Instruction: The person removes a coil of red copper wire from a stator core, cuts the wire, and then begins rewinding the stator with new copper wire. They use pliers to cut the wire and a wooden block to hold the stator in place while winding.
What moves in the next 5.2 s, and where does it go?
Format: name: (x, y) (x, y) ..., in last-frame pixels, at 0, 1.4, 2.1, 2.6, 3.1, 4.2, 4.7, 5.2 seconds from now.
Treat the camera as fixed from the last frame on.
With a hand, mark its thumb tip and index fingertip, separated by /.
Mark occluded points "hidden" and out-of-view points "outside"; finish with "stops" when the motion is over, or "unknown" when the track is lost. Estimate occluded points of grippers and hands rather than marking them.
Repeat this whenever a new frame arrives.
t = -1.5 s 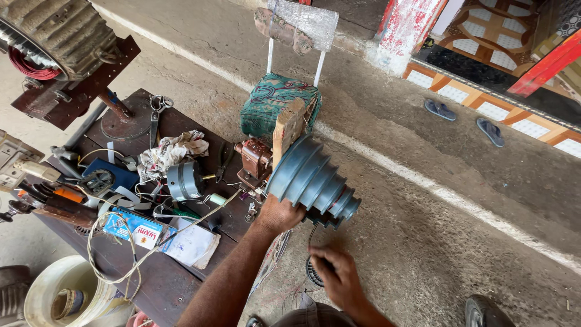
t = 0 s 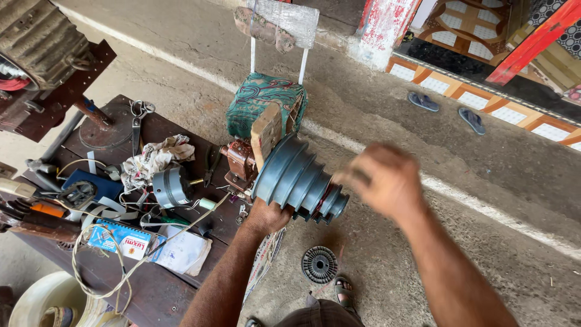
red copper wire: (327, 193) (325, 197) (327, 197) (324, 205) (328, 195) (322, 203) (308, 228) (312, 232)
left hand: (293, 200)/(295, 185) (287, 203)/(292, 189) (286, 204)/(292, 187) (287, 207)/(289, 195) (291, 202)/(294, 187) (292, 202)/(293, 189) (302, 209)/(292, 209) (305, 252)/(310, 237)
right hand: (340, 176)/(357, 176) (339, 181)/(351, 181) (316, 224)/(318, 219) (317, 220)/(318, 234) (344, 163)/(351, 165) (324, 206)/(319, 207) (301, 250)/(298, 237) (318, 253)/(310, 251)

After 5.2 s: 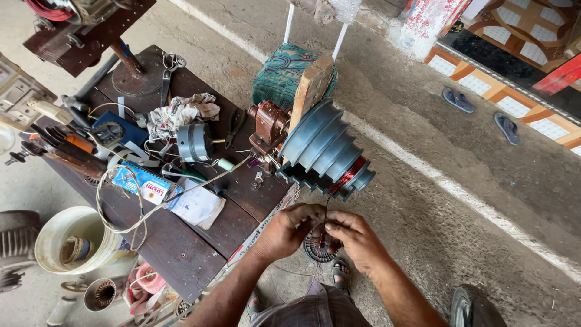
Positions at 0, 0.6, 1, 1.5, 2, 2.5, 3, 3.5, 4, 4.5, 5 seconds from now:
red copper wire: (326, 205) (322, 206) (321, 203) (320, 205) (316, 208) (314, 215) (316, 211) stops
left hand: (317, 222)/(324, 209) (298, 268)/(292, 262) (292, 281)/(290, 268) (270, 318)/(262, 284) (296, 251)/(312, 246) (302, 259)/(306, 247) (303, 255)/(299, 246) (303, 251)/(297, 249) (288, 255)/(286, 250) (294, 246)/(283, 243) (294, 247)/(285, 243)
right hand: (328, 227)/(320, 224) (313, 222)/(310, 223) (310, 216)/(308, 219) (309, 218)/(307, 222) (308, 218)/(305, 222) (310, 220)/(307, 224) (308, 219)/(305, 223) (307, 219)/(305, 223) (307, 218)/(303, 223) (304, 215)/(301, 217) (304, 217)/(302, 222)

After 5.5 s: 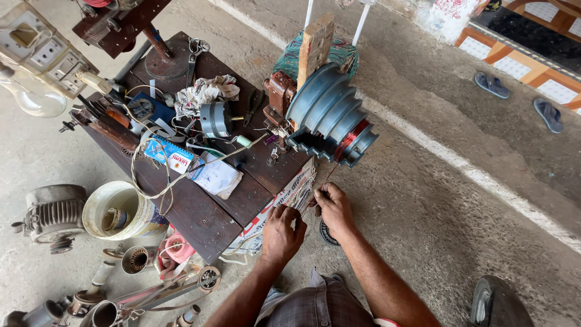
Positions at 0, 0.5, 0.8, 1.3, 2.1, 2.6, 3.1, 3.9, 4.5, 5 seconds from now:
red copper wire: (326, 182) (324, 180) (324, 181) (325, 182) (324, 181) (326, 186) (327, 176) (350, 142) stops
left hand: (300, 221)/(296, 217) (298, 219)/(302, 213) (301, 218)/(304, 205) (306, 217)/(298, 217) (294, 220)/(299, 212) (274, 256)/(284, 246) (278, 281)/(268, 258) (316, 231)/(313, 213) (346, 155)/(338, 162) (344, 157)/(340, 162)
right hand: (315, 187)/(313, 192) (314, 186)/(313, 191) (315, 188)/(314, 192) (315, 188)/(312, 193) (315, 188)/(314, 192) (319, 187)/(317, 192) (309, 196)/(306, 201) (364, 128)/(370, 121) (362, 124)/(369, 119) (363, 130)/(366, 133)

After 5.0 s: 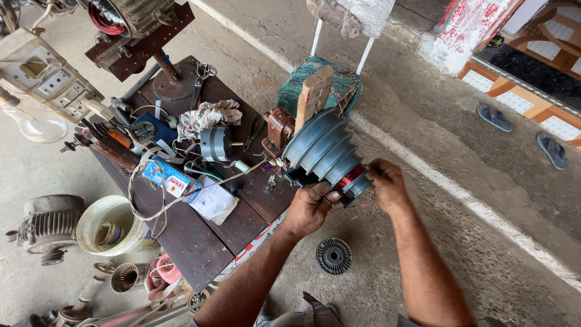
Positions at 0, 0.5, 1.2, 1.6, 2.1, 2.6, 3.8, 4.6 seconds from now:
red copper wire: (350, 177) (346, 177) (340, 208) (332, 214) (333, 219) (330, 218) (318, 239) (326, 222)
left hand: (339, 195)/(335, 200) (326, 197)/(326, 193) (292, 275)/(295, 262) (279, 256)/(278, 246) (275, 249)/(277, 252) (281, 277)/(285, 268) (274, 293)/(274, 293) (297, 323)/(301, 302)
right hand: (360, 167)/(363, 170) (343, 192)/(340, 197) (336, 210)/(331, 214) (327, 221)/(322, 225) (330, 224)/(325, 229) (325, 220)/(319, 224) (324, 260)/(323, 256) (314, 229)/(302, 238)

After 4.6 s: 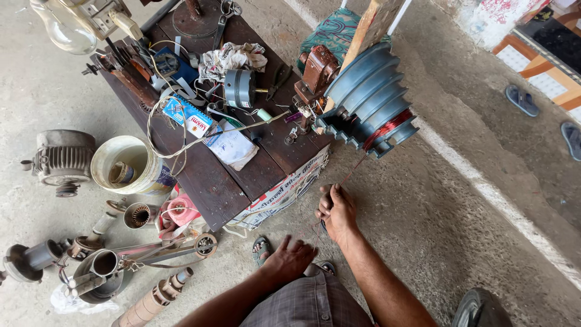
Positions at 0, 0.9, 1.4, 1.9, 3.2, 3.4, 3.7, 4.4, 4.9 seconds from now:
red copper wire: (348, 176) (339, 186) (335, 185) (329, 181) (336, 172) (331, 173) (332, 174) (328, 178) (332, 179)
left hand: (309, 266)/(314, 248) (274, 238)/(277, 226) (213, 252)/(225, 247) (304, 283)/(289, 256) (279, 262)/(300, 274) (274, 251)/(294, 262) (274, 261)/(254, 262) (219, 247)/(247, 250) (246, 279)/(257, 272)
right hand: (336, 182)/(322, 189) (321, 193)/(307, 200) (322, 191)/(308, 199) (313, 187)/(297, 195) (324, 178)/(303, 178) (323, 175)/(301, 175) (321, 179)/(300, 178) (320, 183)/(298, 182) (318, 187)/(298, 186)

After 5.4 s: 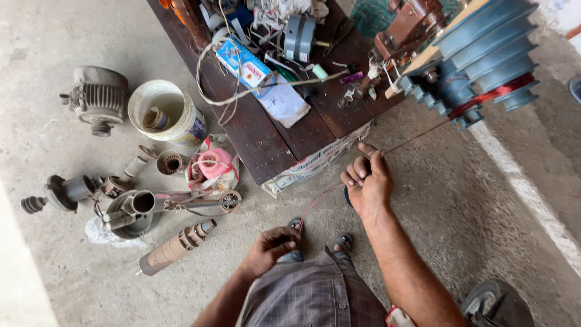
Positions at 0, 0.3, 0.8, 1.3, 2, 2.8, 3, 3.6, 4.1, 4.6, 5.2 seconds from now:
red copper wire: (398, 147) (396, 149) (397, 147) (392, 153) (391, 152) (432, 127) (436, 121) (471, 98) (428, 133) (507, 85) (436, 121)
left hand: (295, 243)/(299, 239) (297, 229)/(300, 227) (313, 232)/(318, 227) (292, 235)/(289, 220) (280, 217)/(285, 216) (284, 248)/(291, 247) (309, 244)/(315, 226) (353, 229)/(357, 210) (342, 220)/(340, 207) (347, 190)/(352, 179) (425, 113)/(449, 97)
right hand: (383, 150)/(361, 147) (384, 150)/(362, 147) (383, 150)/(360, 147) (379, 156)/(357, 152) (377, 157)/(355, 151) (420, 138)/(422, 125) (428, 137)/(424, 131) (510, 88)/(510, 91) (407, 148)/(400, 161) (537, 68)/(543, 79) (411, 131)/(417, 138)

